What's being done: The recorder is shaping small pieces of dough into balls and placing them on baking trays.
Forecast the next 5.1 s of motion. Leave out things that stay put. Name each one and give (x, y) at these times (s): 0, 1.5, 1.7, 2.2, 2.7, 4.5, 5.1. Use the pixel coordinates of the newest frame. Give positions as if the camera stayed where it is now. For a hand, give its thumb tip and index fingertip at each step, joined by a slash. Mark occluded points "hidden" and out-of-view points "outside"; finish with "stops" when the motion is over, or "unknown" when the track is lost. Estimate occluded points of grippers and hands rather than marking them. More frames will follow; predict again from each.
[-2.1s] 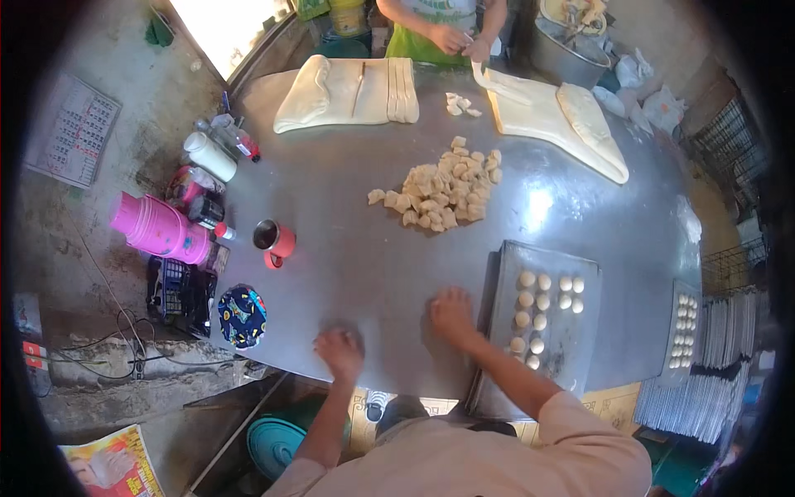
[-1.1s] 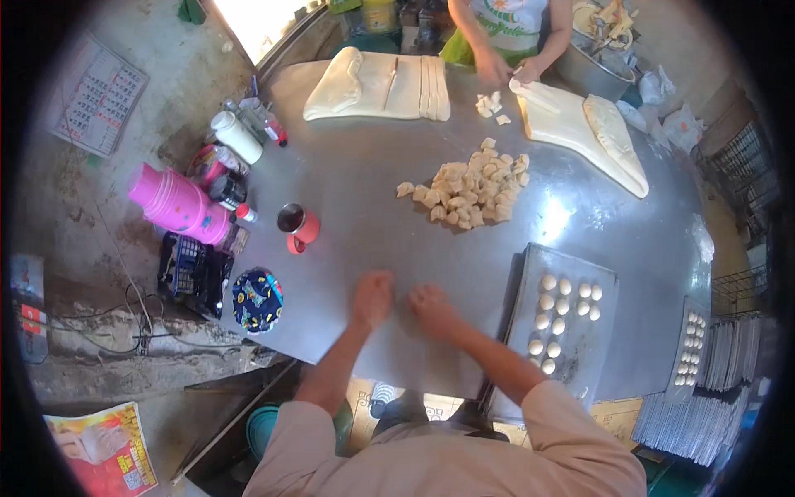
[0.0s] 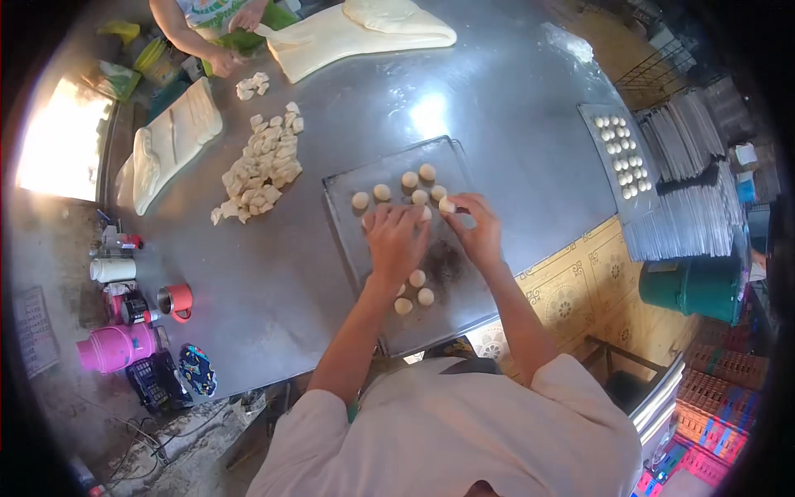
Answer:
left hand: (422, 229)/(420, 219) (244, 326)/(235, 325) (245, 303)/(242, 304) (252, 316)/(252, 316) (247, 330)/(245, 327) (240, 178)/(231, 176) (273, 325)/(270, 325)
right hand: (454, 217)/(456, 203) (298, 233)/(299, 231) (286, 268)/(288, 262) (282, 284)/(281, 279) (300, 293)/(296, 288) (479, 458)/(436, 446) (255, 170)/(265, 173)

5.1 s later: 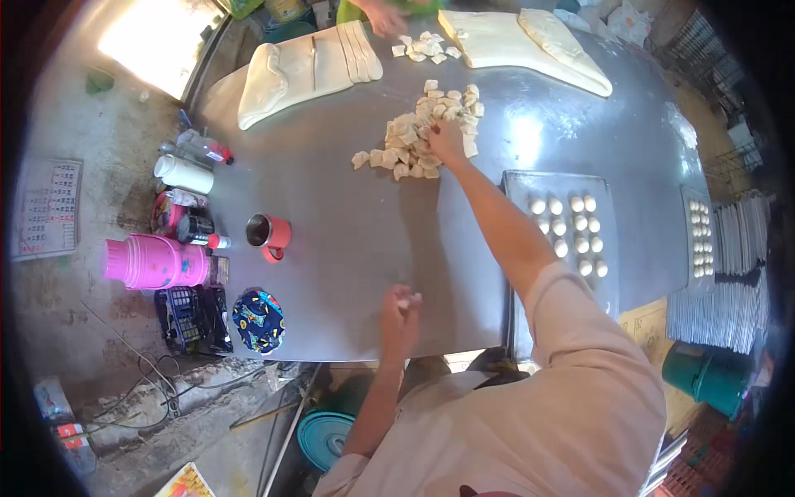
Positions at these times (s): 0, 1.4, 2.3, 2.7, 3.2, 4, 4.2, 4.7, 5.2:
dough ball: (404, 302) hidden (592, 287) (585, 286) stops
dough ball: (435, 129) hidden (596, 283) stops
left hand: (411, 299)/(399, 297) (369, 289)/(367, 287) (595, 298)/(597, 287) (527, 248)/(522, 238) (387, 218)/(375, 212) (353, 278)/(348, 278) (344, 276)/(341, 273) (356, 304)/(351, 299) (372, 288)/(370, 282)
right hand: (430, 132)/(438, 139) (445, 283)/(445, 275) (604, 298)/(611, 285) (604, 281)/(610, 273) (500, 262)/(503, 251) (434, 255)/(441, 249) (445, 261)/(447, 256) (446, 279)/(445, 274) (437, 290)/(435, 284)

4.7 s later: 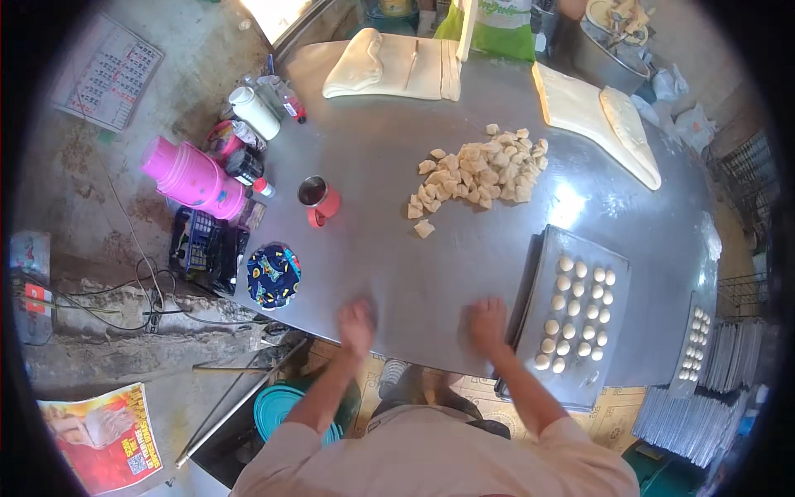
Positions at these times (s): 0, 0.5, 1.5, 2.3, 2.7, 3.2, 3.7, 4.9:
metal baking tray: (574, 319) (574, 319) (574, 319) (574, 319) (571, 323) (571, 324) (574, 326) (662, 338)
left hand: (375, 294)/(372, 288) (395, 285)/(395, 279) (419, 292)/(411, 277) (589, 381)/(596, 372) (531, 343)/(517, 342) (526, 347)/(509, 351) (528, 347)/(509, 349) (640, 379)/(640, 369)
right hand: (466, 301)/(466, 297) (455, 307)/(455, 302) (434, 308)/(438, 300) (594, 379)/(602, 373) (605, 384)/(606, 385) (603, 386)/(603, 386) (601, 387)/(600, 387) (634, 399)/(634, 394)

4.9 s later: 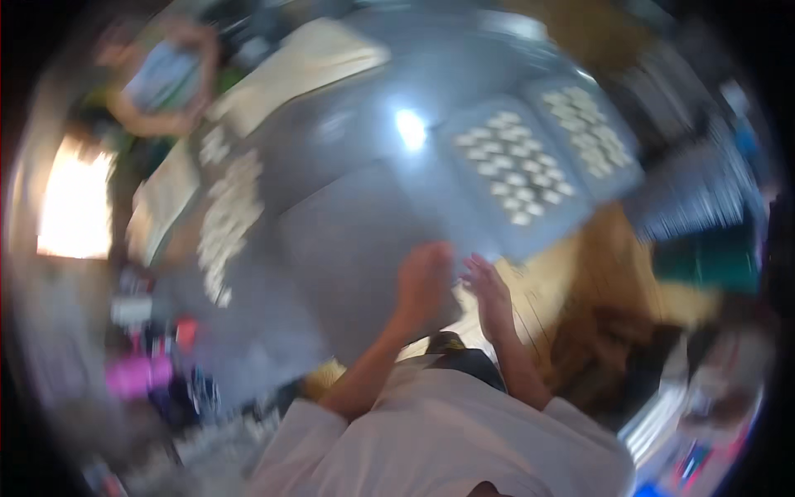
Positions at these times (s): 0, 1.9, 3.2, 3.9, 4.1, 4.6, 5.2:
left hand: (451, 260)/(447, 248) (240, 333)/(240, 330) (235, 336)/(224, 333) (299, 235)/(292, 228) (237, 233)/(228, 233) (223, 279)/(223, 280) (218, 299)/(218, 304)
right hand: (482, 278)/(477, 273) (259, 312)/(256, 308) (268, 333)/(266, 325) (313, 225)/(307, 214) (309, 232)/(303, 218) (239, 258)/(239, 248) (245, 262)/(254, 259)

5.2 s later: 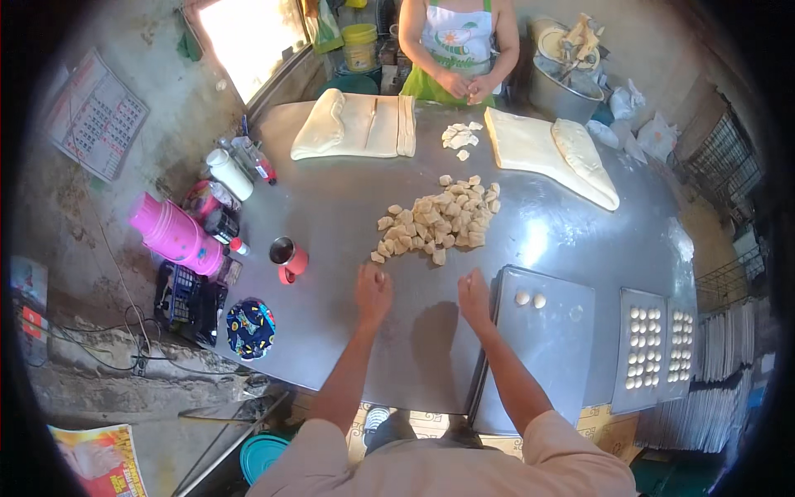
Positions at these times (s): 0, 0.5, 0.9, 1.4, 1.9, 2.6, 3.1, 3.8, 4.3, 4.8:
dough ball: hidden hidden hidden hidden hidden hidden (357, 344) (527, 314) stops
dough ball: hidden hidden hidden hidden hidden hidden (423, 345) (542, 321) stops
left hand: (386, 279)/(378, 283) (376, 322)/(370, 320) (410, 333)/(406, 331) (358, 333)/(354, 330) (358, 334)/(360, 334) (354, 345)/(352, 335) (369, 337)/(362, 326) (535, 318)/(534, 304) (537, 307)/(532, 297) (519, 307)/(513, 300)
right hand: (463, 280)/(470, 283) (433, 322)/(438, 317) (409, 330)/(386, 337) (425, 328)/(432, 330) (415, 330)/(418, 325) (427, 350)/(427, 342) (422, 349)/(426, 342) (544, 321)/(548, 312) (549, 311)/(551, 301) (548, 324)/(550, 316)

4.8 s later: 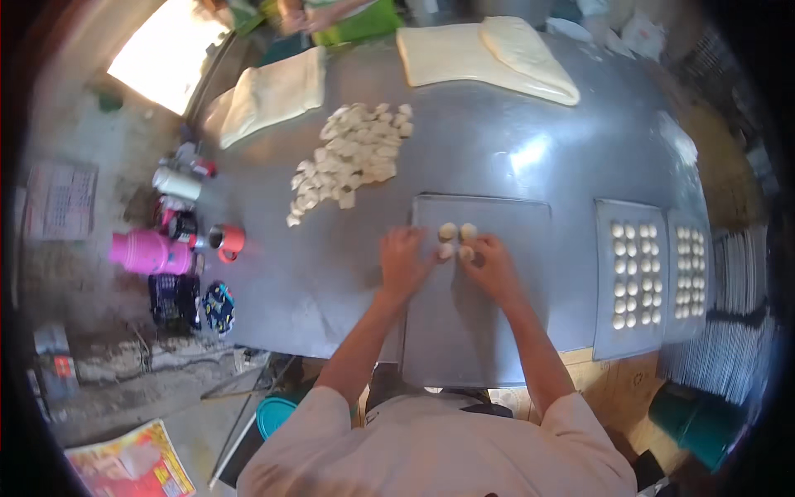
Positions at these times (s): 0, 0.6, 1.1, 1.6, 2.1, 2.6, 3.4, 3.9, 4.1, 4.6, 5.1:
dough ball: hidden (329, 194) hidden hidden hidden hidden (354, 316) (395, 321) (437, 315) (458, 317) (478, 299)
left hand: (430, 241)/(421, 234) (334, 301)/(332, 307) (288, 281)/(289, 279) (294, 288)/(292, 282) (293, 300)/(291, 296) (293, 307)/(290, 303) (301, 301)/(297, 292) (332, 281)/(330, 277) (322, 302)/(321, 299) (334, 315)/(330, 312) (342, 311)/(337, 298)
right hand: (469, 257)/(472, 247) (325, 199)/(330, 190) (346, 253)/(352, 246) (347, 273)/(349, 268) (350, 295)/(350, 289) (353, 310)/(351, 303) (350, 319)/(353, 312) (398, 324)/(401, 317) (429, 312)/(434, 305) (452, 316)/(456, 310) (475, 303)/(483, 287)

